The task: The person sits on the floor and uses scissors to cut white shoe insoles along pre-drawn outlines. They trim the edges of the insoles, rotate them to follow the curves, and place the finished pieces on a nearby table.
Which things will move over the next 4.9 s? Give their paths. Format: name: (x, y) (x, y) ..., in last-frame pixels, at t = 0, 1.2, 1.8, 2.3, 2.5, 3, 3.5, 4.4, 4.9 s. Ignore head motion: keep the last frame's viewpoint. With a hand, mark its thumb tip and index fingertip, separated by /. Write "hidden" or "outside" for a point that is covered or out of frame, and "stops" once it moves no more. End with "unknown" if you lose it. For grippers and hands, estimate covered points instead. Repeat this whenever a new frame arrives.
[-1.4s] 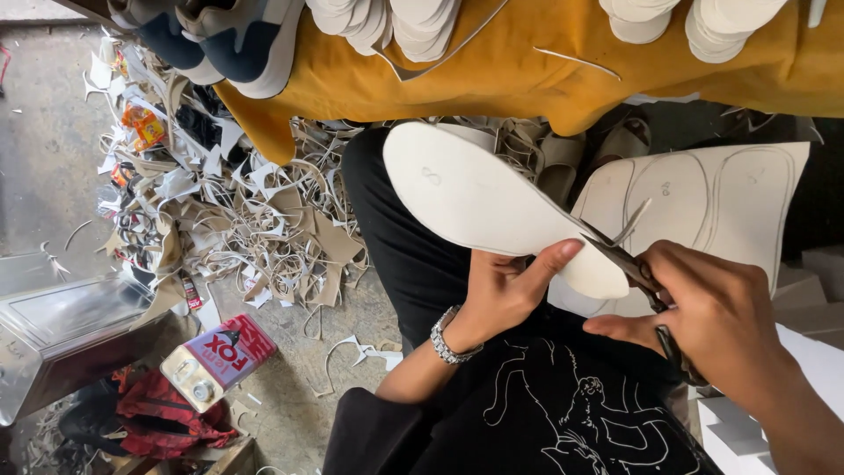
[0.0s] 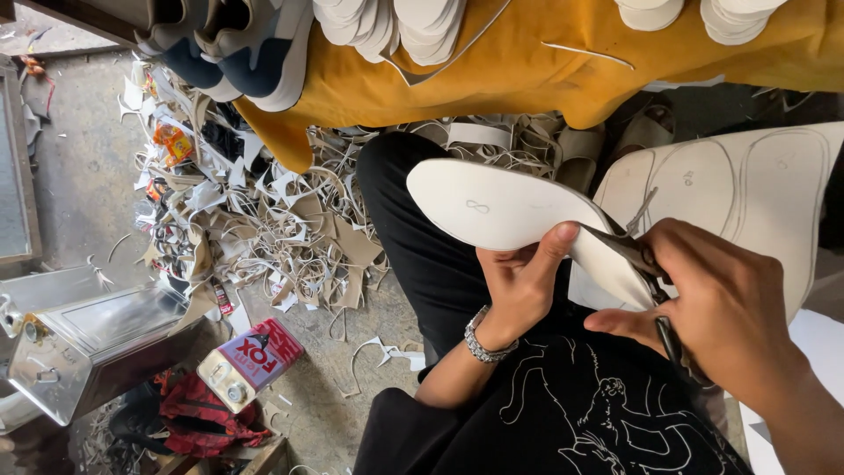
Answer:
black-handled scissors: (646, 268) (631, 271) (638, 266) (647, 258) (649, 256) (659, 251) (713, 223) (712, 153) (667, 175)
trimmed white insole: (527, 218) (521, 202) (531, 206) (542, 205) (551, 203) (568, 203) (543, 151) outside hidden
left hand: (566, 222)/(568, 227) (565, 219)/(546, 268) (583, 229)/(581, 238) (597, 237)/(597, 244) (601, 239)/(603, 238) (607, 240)/(612, 233) (565, 202)/(545, 234) outside outside
right hand: (581, 318)/(659, 269) (572, 315)/(636, 275) (578, 317)/(650, 276) (583, 314)/(663, 269) (587, 313)/(668, 272) (597, 300)/(676, 269) (666, 218)/(665, 217) (667, 154)/(668, 144) (640, 171)/(632, 162)

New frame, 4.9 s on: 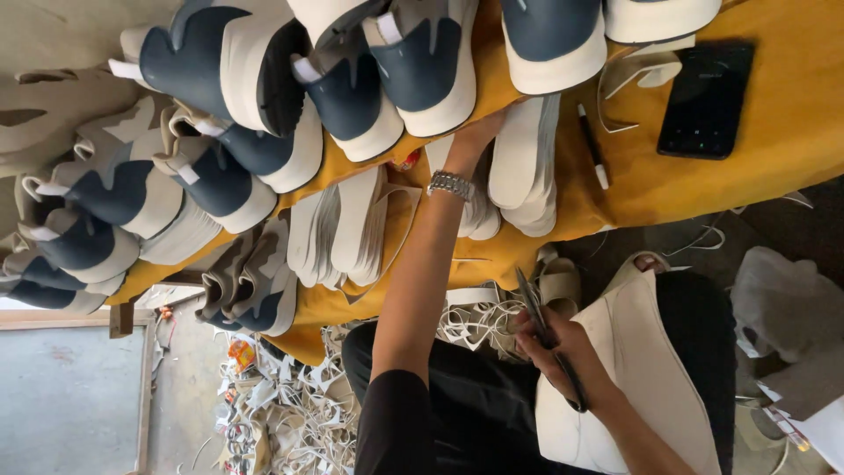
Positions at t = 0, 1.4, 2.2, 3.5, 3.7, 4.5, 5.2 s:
black-handled scissors: (545, 332) (589, 325) (692, 379) (540, 422) outside outside (502, 451)
white sheet with several insole outlines: (630, 376) (635, 384) (526, 347) (444, 352) (432, 353) (417, 363) (381, 357)
left hand: (506, 104)/(508, 97) (567, 382)/(534, 346) (468, 377)/(467, 359) (463, 429)/(464, 414) (446, 411)/(453, 427) (454, 422)/(458, 416) (432, 398)/(450, 418)
right hand: (520, 335)/(516, 327) (606, 316)/(560, 304) (650, 373)/(652, 335) (518, 423)/(521, 414) outside outside outside/(484, 453)

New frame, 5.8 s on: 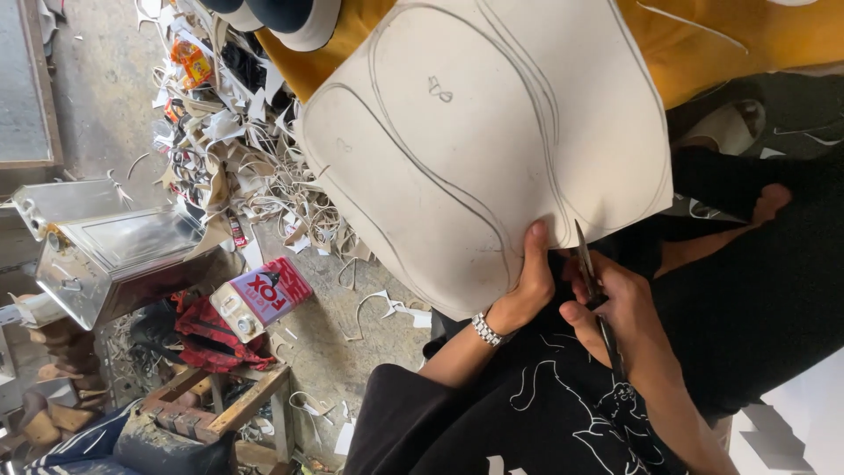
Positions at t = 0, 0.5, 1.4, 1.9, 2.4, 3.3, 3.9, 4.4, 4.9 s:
black-handled scissors: (593, 290) (605, 291) (601, 282) (595, 274) (593, 250) (610, 261) (627, 261) (645, 257) (664, 255)
white sheet with several insole outlines: (481, 145) (520, 152) (532, 171) (528, 175) (533, 169) (542, 136) (565, 145) (584, 156) (598, 184)
left hand: (554, 244)/(554, 228) (531, 232)/(545, 225) (551, 262)/(564, 251) (548, 271)/(561, 259) (572, 285)/(572, 254) (513, 207)/(489, 183) (513, 221)/(480, 170) (523, 233)/(497, 176) (525, 254)/(515, 208)
right hand: (550, 307)/(569, 290) (563, 307)/(588, 297) (551, 282)/(591, 299) (551, 268)/(588, 291) (551, 236)/(579, 274) (560, 272)/(603, 250) (582, 273)/(614, 264) (599, 274)/(635, 278) (612, 273)/(658, 274)

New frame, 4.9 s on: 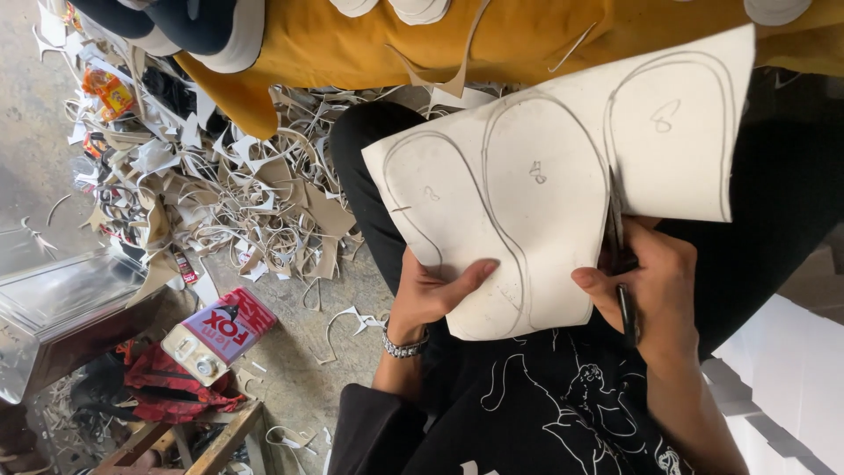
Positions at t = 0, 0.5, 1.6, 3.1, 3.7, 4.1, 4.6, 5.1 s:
black-handled scissors: (618, 251) (623, 254) (707, 332) (755, 286) (755, 287) (778, 371) outside outside
white sheet with several insole outlines: (551, 191) (547, 206) (568, 302) (594, 236) (548, 234) (522, 137) stops
left hand: (492, 265)/(477, 222) (489, 278)/(480, 241) (553, 338)/(568, 290) (617, 272)/(590, 174) (566, 259)/(556, 162) (700, 219)/(726, 170) (772, 235)/(749, 220) (822, 161)/(822, 139)
right hand: (575, 275)/(615, 269) (574, 282)/(618, 268) (660, 352)/(691, 352) (719, 261)/(732, 308) (714, 266)/(737, 310) (757, 385)/(737, 373) outside/(813, 362) outside/(834, 327)

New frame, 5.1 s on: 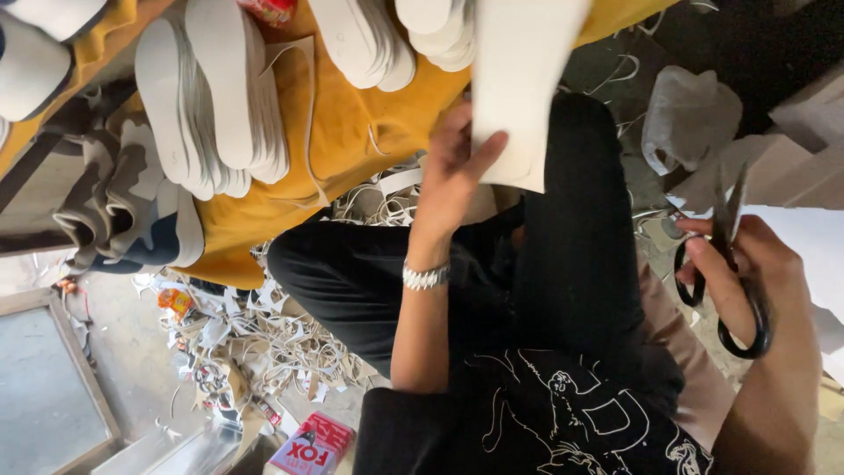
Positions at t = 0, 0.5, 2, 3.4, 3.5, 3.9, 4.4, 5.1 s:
black-handled scissors: (724, 253) (493, 248) (454, 289) (462, 295) (472, 294) (480, 293) (493, 295) (480, 284)
white piece with one insole outline: (521, 86) (406, 233) (396, 288) (382, 330) (379, 327) (370, 334) (367, 344) (431, 303)
left hand: (509, 136)/(504, 122) (430, 291)/(426, 259) (401, 292)/(398, 266) (387, 330)/(383, 284) (381, 334)/(384, 287) (362, 325)/(382, 312) (365, 333)/(380, 328) (365, 319)/(371, 312)
right hand: (689, 240)/(678, 230) (462, 263)/(472, 257) (419, 325)/(463, 289) (440, 352)/(464, 298) (450, 344)/(466, 290) (460, 352)/(480, 303) (472, 348)/(492, 302) (447, 311)/(468, 279)

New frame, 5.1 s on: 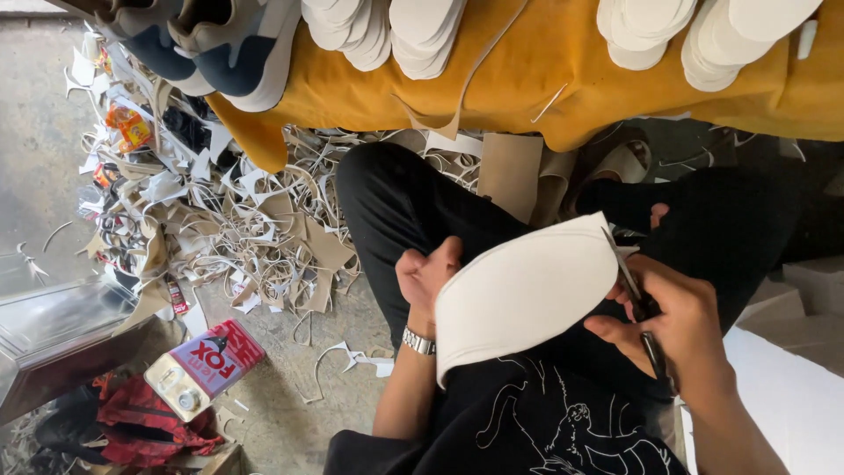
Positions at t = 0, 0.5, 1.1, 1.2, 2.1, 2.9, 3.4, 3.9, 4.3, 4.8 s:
black-handled scissors: (638, 306) (610, 314) (627, 318) (631, 319) (633, 320) (622, 318) (630, 314) (632, 318) (622, 298) (591, 304)
white piece with one insole outline: (525, 290) (532, 239) (496, 250) (496, 249) (487, 239) (476, 214) (489, 213) (495, 215) (504, 221) (481, 218)
left hand: (423, 268)/(444, 265) (559, 280)/(539, 237) (574, 290)/(574, 282) (563, 290)/(571, 277) (571, 296)/(566, 282) (555, 277)/(551, 270) (563, 282)/(545, 274) (569, 288)/(562, 267) (571, 291)/(570, 257) (516, 250)/(481, 297)
right hand: (585, 315)/(612, 293) (565, 324)/(584, 308) (575, 335)/(603, 312) (577, 343)/(609, 314) (581, 357)/(609, 303) (580, 375)/(590, 277) (579, 351)/(615, 308) (585, 359)/(606, 295) (574, 343)/(593, 275) (554, 337)/(565, 272)

